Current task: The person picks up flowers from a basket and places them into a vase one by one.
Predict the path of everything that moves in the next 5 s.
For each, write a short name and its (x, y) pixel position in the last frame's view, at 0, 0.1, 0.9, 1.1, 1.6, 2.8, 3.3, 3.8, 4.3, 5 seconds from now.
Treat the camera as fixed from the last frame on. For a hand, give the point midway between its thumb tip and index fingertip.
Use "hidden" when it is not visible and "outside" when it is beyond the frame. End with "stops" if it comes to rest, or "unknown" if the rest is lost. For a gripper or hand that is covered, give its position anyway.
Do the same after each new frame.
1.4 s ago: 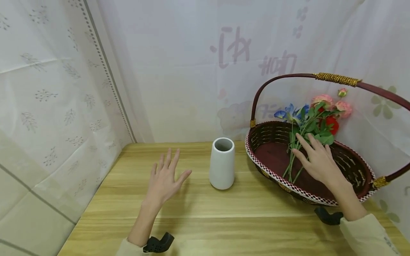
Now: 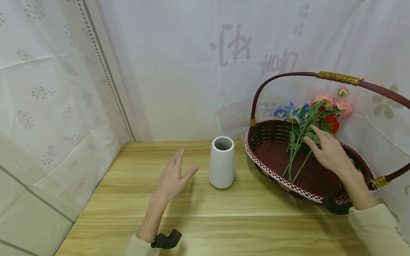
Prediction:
left hand: (185, 157) (186, 157) (190, 156) (192, 156) (196, 158) (206, 160) (211, 160) (215, 159) (217, 158) (219, 158)
right hand: (304, 131) (306, 129) (318, 124) (317, 125) (317, 125) (304, 127) (302, 130) (300, 132) stops

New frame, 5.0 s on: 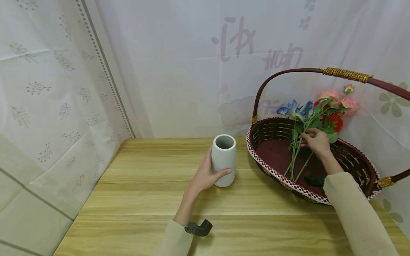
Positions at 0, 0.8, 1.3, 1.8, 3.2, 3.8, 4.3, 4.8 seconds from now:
pink flower stem with green leaves: (313, 117) (312, 117) (313, 116) (313, 114) (312, 100) (314, 96) (316, 96) (307, 100)
right hand: (302, 130) (302, 128) (304, 126) (305, 124) (302, 108) (303, 102) (306, 101) (298, 105)

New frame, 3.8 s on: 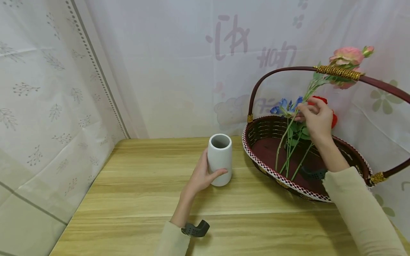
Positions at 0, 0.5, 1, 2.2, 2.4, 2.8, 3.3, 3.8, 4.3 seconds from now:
pink flower stem with green leaves: (308, 95) (310, 95) (301, 99) (282, 114) (279, 116) (278, 119) (275, 121) (269, 123) (261, 124)
right hand: (298, 101) (300, 99) (293, 103) (271, 123) (269, 125) (267, 129) (264, 133) (258, 137) (251, 140)

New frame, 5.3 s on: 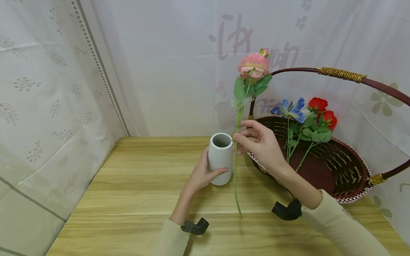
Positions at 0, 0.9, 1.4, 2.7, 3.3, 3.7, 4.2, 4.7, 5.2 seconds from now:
pink flower stem with green leaves: (240, 110) (225, 89) (223, 80) (214, 33) (207, 44) (201, 58) (199, 68) (200, 78) (200, 85)
right hand: (233, 130) (224, 110) (223, 102) (211, 57) (205, 66) (200, 77) (198, 86) (200, 95) (201, 102)

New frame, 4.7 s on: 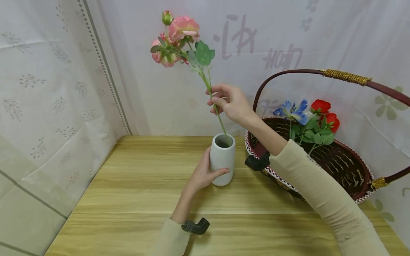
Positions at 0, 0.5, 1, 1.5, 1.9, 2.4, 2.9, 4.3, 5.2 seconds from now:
pink flower stem with green leaves: (204, 78) (204, 84) (204, 91) (202, 99) (203, 101) (202, 104) (204, 111) (201, 119) (203, 116)
right hand: (204, 95) (204, 102) (205, 107) (203, 115) (204, 117) (203, 121) (207, 126) (205, 132) (207, 132)

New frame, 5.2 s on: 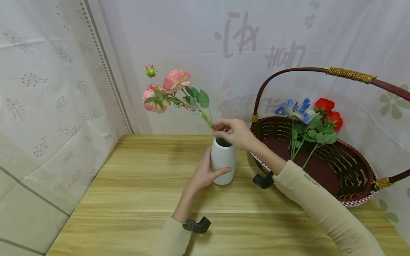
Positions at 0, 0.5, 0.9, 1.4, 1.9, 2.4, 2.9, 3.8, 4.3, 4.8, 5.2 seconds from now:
right hand: (208, 131) (209, 130) (213, 131) (219, 131) (228, 130) (241, 126) (257, 122) (278, 113) (285, 116) (293, 116) (297, 118)

